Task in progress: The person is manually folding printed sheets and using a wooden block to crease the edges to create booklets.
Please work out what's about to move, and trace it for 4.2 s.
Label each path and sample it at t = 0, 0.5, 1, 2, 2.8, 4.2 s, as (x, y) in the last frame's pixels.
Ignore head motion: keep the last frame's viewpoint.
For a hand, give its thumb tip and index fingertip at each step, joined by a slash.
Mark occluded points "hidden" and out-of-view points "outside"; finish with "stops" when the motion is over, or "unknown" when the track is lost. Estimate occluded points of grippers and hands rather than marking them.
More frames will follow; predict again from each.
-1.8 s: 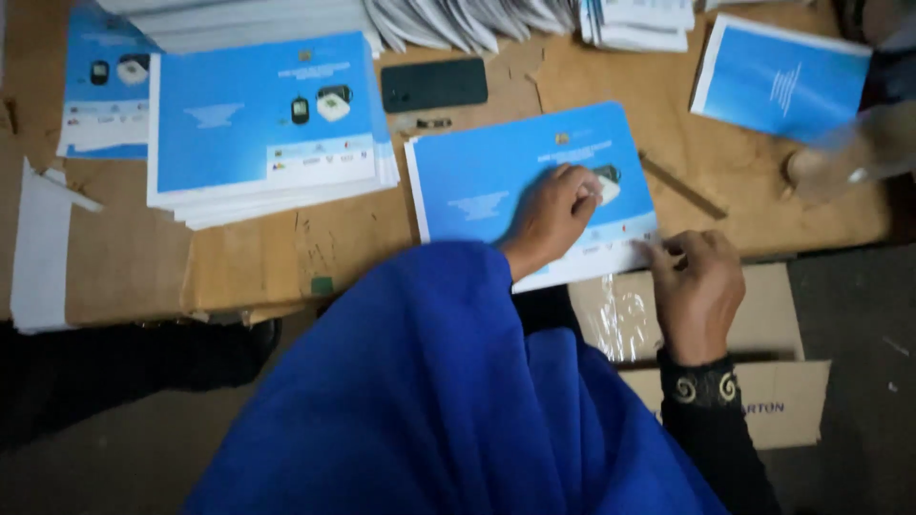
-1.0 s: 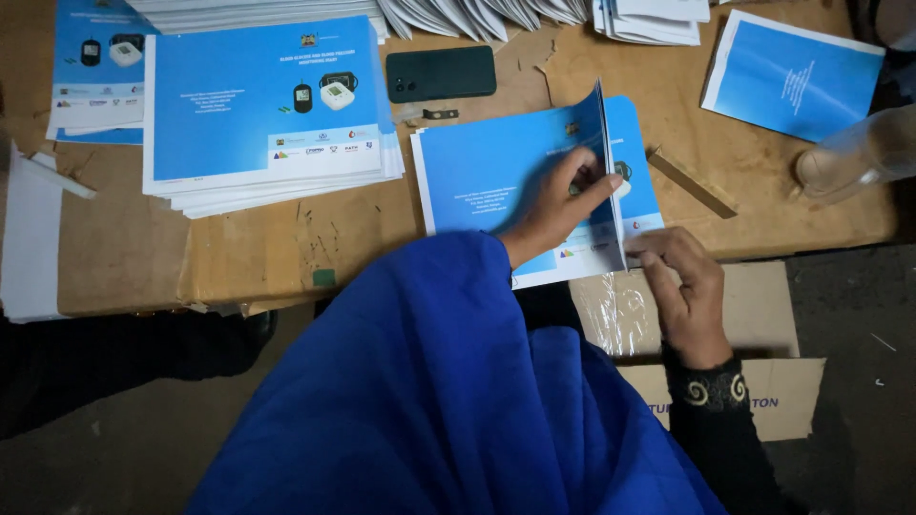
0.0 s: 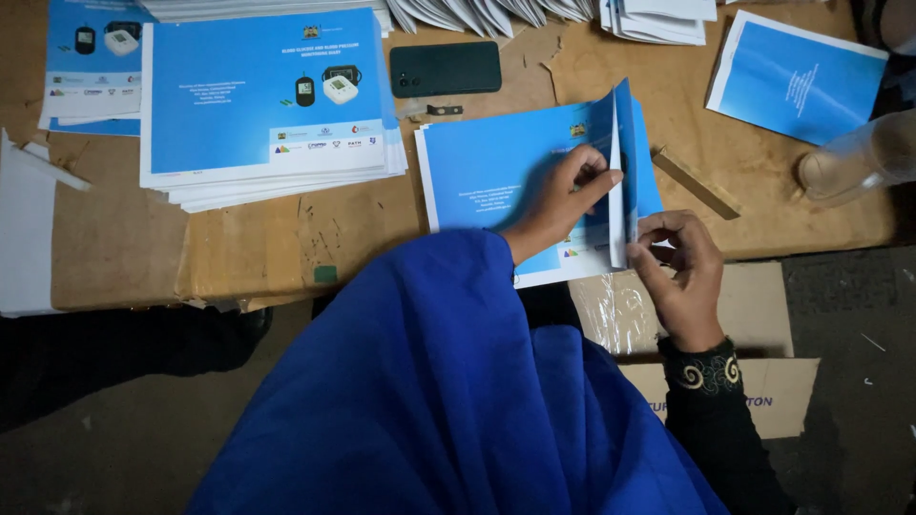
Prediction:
blue printed booklet sheets: (527, 186) (527, 185) (527, 187) (609, 152) (581, 151) (523, 256)
left hand: (616, 172)/(604, 176) (618, 174)/(604, 179) (617, 175)/(604, 178) (437, 129)/(419, 67) (444, 187)/(439, 175) (493, 316)/(486, 273)
right hand: (628, 241)/(643, 226) (644, 246)/(645, 251) (637, 244)/(665, 199) (753, 151)/(732, 147) (646, 208)/(692, 190) (546, 258)/(561, 231)

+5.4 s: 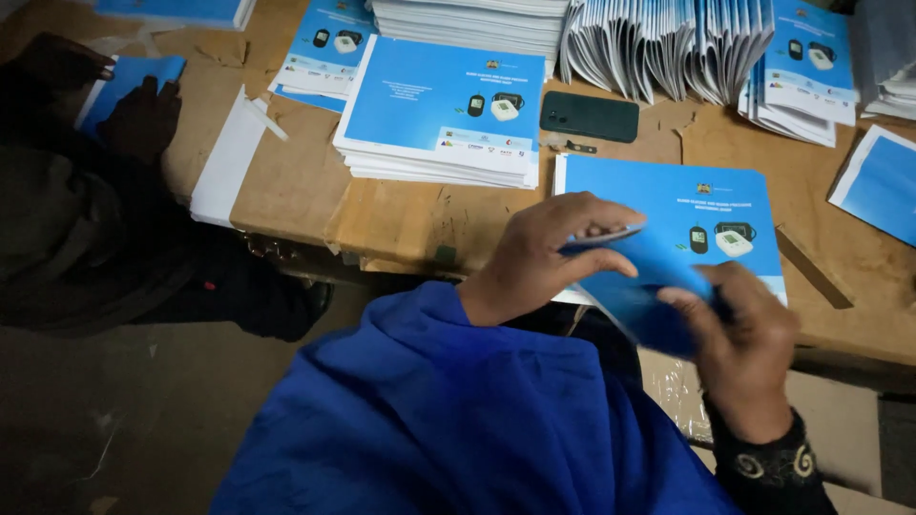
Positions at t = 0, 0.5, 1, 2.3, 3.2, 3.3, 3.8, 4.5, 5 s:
wooden block: (813, 267) (813, 267) (813, 267) (659, 166) (723, 253) (740, 256) (869, 74) (831, 257) (836, 276)
blue printed booklet sheets: (647, 286) (671, 269) (637, 238) (644, 222) (651, 244) (651, 245) outside (857, 78) (857, 78)
blue printed booklet sheets: (673, 207) (673, 207) (673, 207) (673, 207) (673, 207) (673, 207) (673, 207) (673, 207) (806, 188)
left hand: (630, 267)/(633, 225) (593, 226)/(595, 224) (583, 194)/(583, 193) (631, 268)/(614, 191) (634, 269)/(613, 200) (636, 265)/(614, 189) (629, 254)/(633, 197) (715, 261)/(719, 247) (736, 241)/(739, 236)
right hand: (667, 292)/(685, 277) (706, 253)/(718, 238) (636, 238)/(645, 193) (674, 188)/(658, 173) (681, 291)/(711, 273) (683, 285)/(700, 268) (874, 97)/(889, 99) (802, 279)/(809, 299) (778, 307)/(797, 308)

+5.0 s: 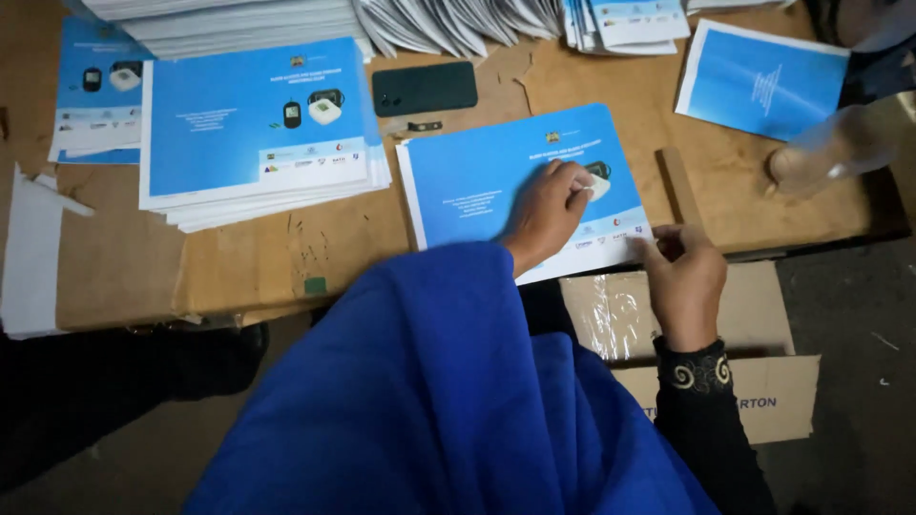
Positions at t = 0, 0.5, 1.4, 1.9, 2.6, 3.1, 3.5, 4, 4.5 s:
blue printed booklet sheets: (522, 193) (507, 191) (563, 193) (553, 164) (492, 174) (495, 258) (508, 254) (512, 279) (494, 310)
left hand: (585, 190)/(586, 184) (602, 175)/(578, 183) (413, 178)/(477, 187) (430, 175)/(419, 150) (480, 246)/(470, 219) (464, 234)/(484, 209) (486, 321)/(474, 268) (487, 300)/(473, 289) (474, 287)/(472, 285)
right hand: (638, 245)/(656, 239) (603, 260)/(607, 253) (677, 171)/(688, 169) (626, 194)/(664, 176) (469, 286)/(488, 239) (535, 271)/(520, 246) (570, 250)/(589, 241) (568, 269)/(591, 259) (535, 292)/(544, 286)

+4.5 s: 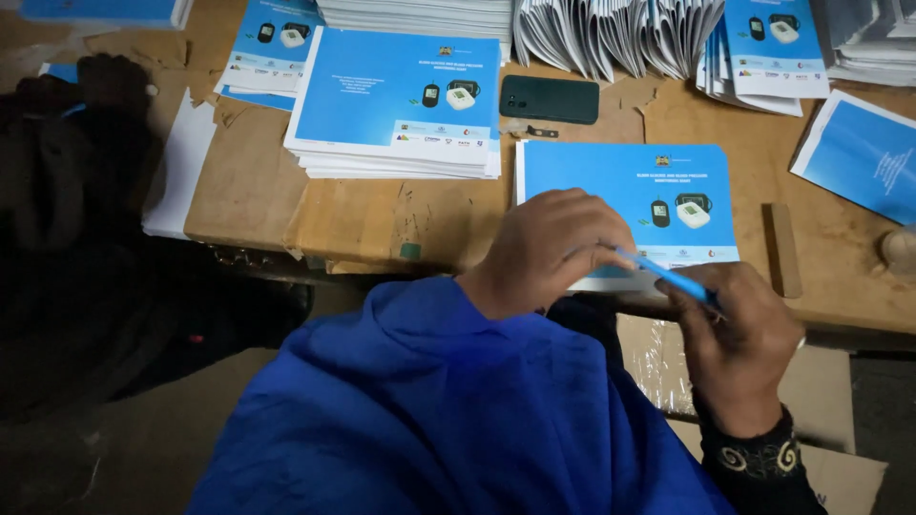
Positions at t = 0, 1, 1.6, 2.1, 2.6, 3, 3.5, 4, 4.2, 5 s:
wooden block: (781, 250) (781, 250) (781, 250) (654, 222) (595, 112) (694, 267) (798, 256) stops
blue printed booklet sheets: (661, 275) (594, 213) (603, 220) (596, 208) (594, 197) (594, 203) (613, 221) outside (802, 8) (814, 62)
blue printed booklet sheets: (630, 200) (630, 200) (630, 200) (630, 200) (630, 200) (630, 200) (630, 200) (630, 200) (630, 200) (682, 200)
left hand: (632, 257)/(629, 255) (542, 171)/(550, 162) (598, 244)/(591, 184) (598, 248)/(586, 179) (598, 257)/(584, 176) (598, 259)/(580, 179) (603, 254)/(586, 180) (603, 248)/(608, 187) (595, 242)/(607, 186) (617, 182)/(616, 144)
right hand: (670, 282)/(680, 280) (601, 220)/(605, 174) (765, 230)/(782, 231) (675, 233)/(657, 209) (630, 128)/(605, 106) (722, 277)/(705, 254) (664, 239)/(682, 232) (866, 72)/(885, 56) (755, 102)/(795, 52) (707, 300)/(751, 276)

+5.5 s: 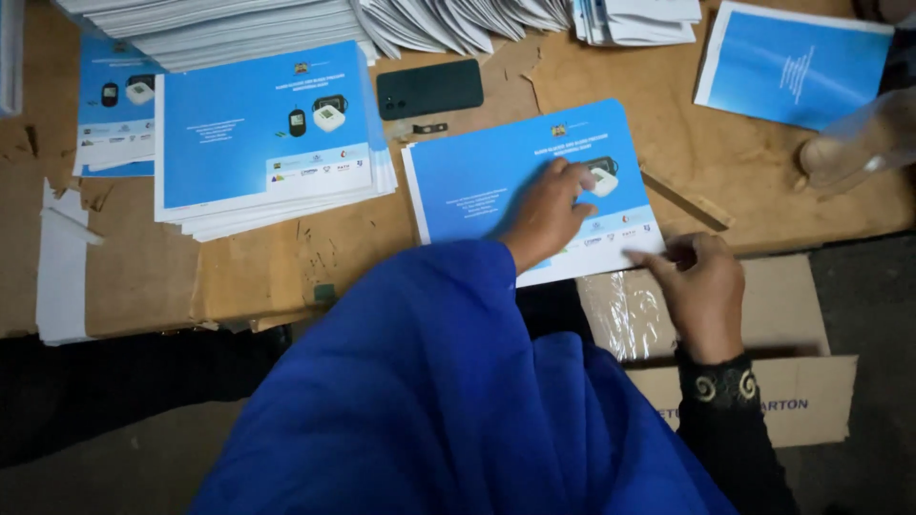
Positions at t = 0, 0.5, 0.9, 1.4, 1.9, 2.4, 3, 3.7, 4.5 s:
blue printed booklet sheets: (530, 193) (523, 189) (520, 190) (518, 188) (590, 145) (548, 151) (512, 236) (549, 256) (526, 285)
left hand: (594, 209)/(590, 185) (627, 162)/(601, 173) (618, 162)/(597, 173) (605, 184)/(586, 194) (396, 176)/(401, 131) (475, 233)/(464, 227) (458, 231)/(463, 194) (489, 306)/(480, 286) (448, 264)/(435, 252)
right hand: (635, 255)/(671, 244) (621, 251)/(637, 246) (617, 258)/(629, 256) (622, 202)/(602, 163) (695, 145)/(758, 145) (554, 245)/(576, 238) (535, 264)/(527, 238) (565, 270)/(586, 256) (555, 278)/(574, 275)

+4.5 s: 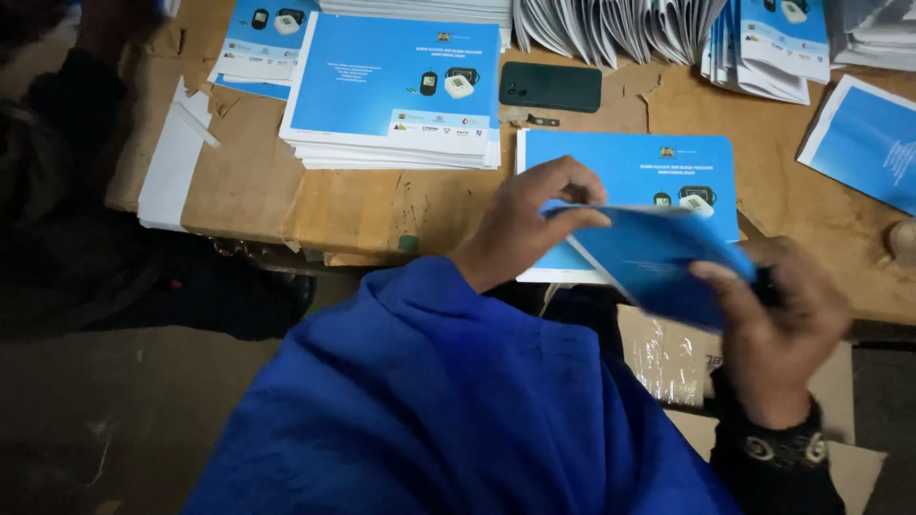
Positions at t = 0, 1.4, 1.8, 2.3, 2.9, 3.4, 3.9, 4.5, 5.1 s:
wooden block: (750, 226) (758, 222) (665, 228) (587, 119) (760, 208) (813, 228) stops
blue printed booklet sheets: (658, 262) (586, 206) (583, 195) (579, 177) (585, 210) (634, 170) (846, 16) stops
blue printed booklet sheets: (630, 179) (630, 179) (630, 179) (630, 179) (630, 179) (630, 179) (630, 179) (672, 194) (719, 169)
left hand: (608, 219)/(602, 205) (597, 236)/(580, 168) (599, 238)/(573, 163) (597, 237)/(565, 160) (596, 236)/(565, 165) (598, 236)/(588, 170) (583, 233)/(602, 182) (695, 214)/(704, 201) (740, 186)/(704, 189)
right hand: (696, 258)/(716, 259) (749, 228)/(768, 203) (694, 237)/(685, 221) (612, 132)/(612, 120) (768, 223)/(769, 213) (691, 216)/(701, 205) (702, 122)/(737, 88) (738, 278)/(759, 281) (719, 266)/(731, 268)

